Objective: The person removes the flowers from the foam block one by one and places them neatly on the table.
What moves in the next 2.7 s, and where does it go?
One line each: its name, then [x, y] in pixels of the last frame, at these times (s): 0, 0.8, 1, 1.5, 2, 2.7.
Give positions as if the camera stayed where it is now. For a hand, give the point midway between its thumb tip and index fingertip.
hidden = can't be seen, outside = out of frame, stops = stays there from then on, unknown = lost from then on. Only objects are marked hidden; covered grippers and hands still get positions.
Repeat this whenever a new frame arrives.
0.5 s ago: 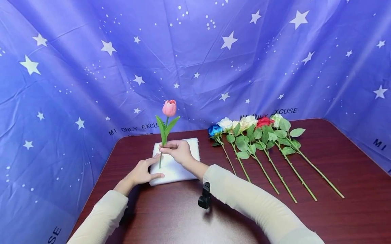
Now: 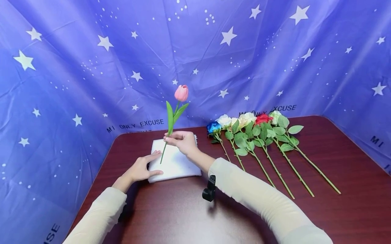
pink tulip with green leaves: [173, 121] [188, 128] [190, 136] [199, 149] [207, 157] [211, 159]
right hand: [167, 138] [184, 141] [188, 145] [200, 159] [209, 166] [214, 165]

